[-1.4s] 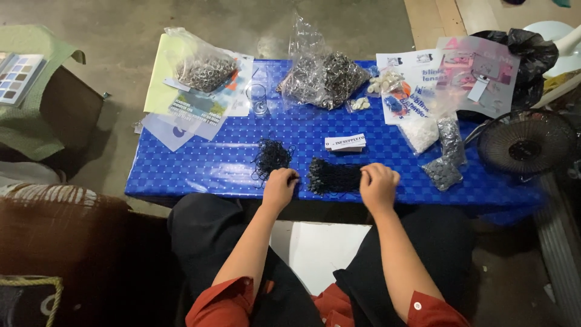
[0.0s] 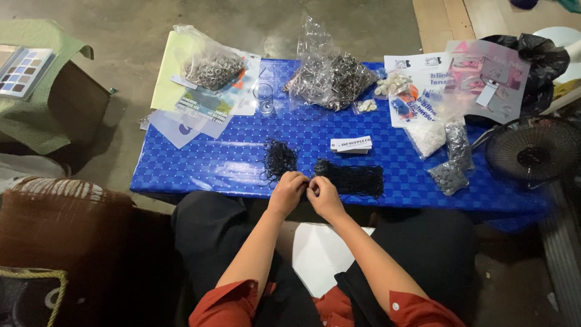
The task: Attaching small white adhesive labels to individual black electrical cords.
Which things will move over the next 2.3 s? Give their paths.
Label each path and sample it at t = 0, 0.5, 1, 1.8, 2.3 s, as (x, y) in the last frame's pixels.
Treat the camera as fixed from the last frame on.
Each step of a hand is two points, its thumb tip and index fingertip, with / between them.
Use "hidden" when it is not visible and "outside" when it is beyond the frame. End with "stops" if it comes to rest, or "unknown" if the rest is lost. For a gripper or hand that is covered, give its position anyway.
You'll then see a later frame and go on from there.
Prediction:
single thin black cord: (308, 183) (322, 181) (319, 179) (339, 168) (355, 165)
left hand: (306, 185)/(308, 182) (295, 175)/(296, 172) (299, 179)/(299, 171) (275, 158)/(275, 152) (285, 175)/(285, 155)
right hand: (309, 189)/(311, 189) (324, 183)/(323, 186) (322, 180)/(320, 180) (344, 167)/(337, 166) (359, 165)/(351, 166)

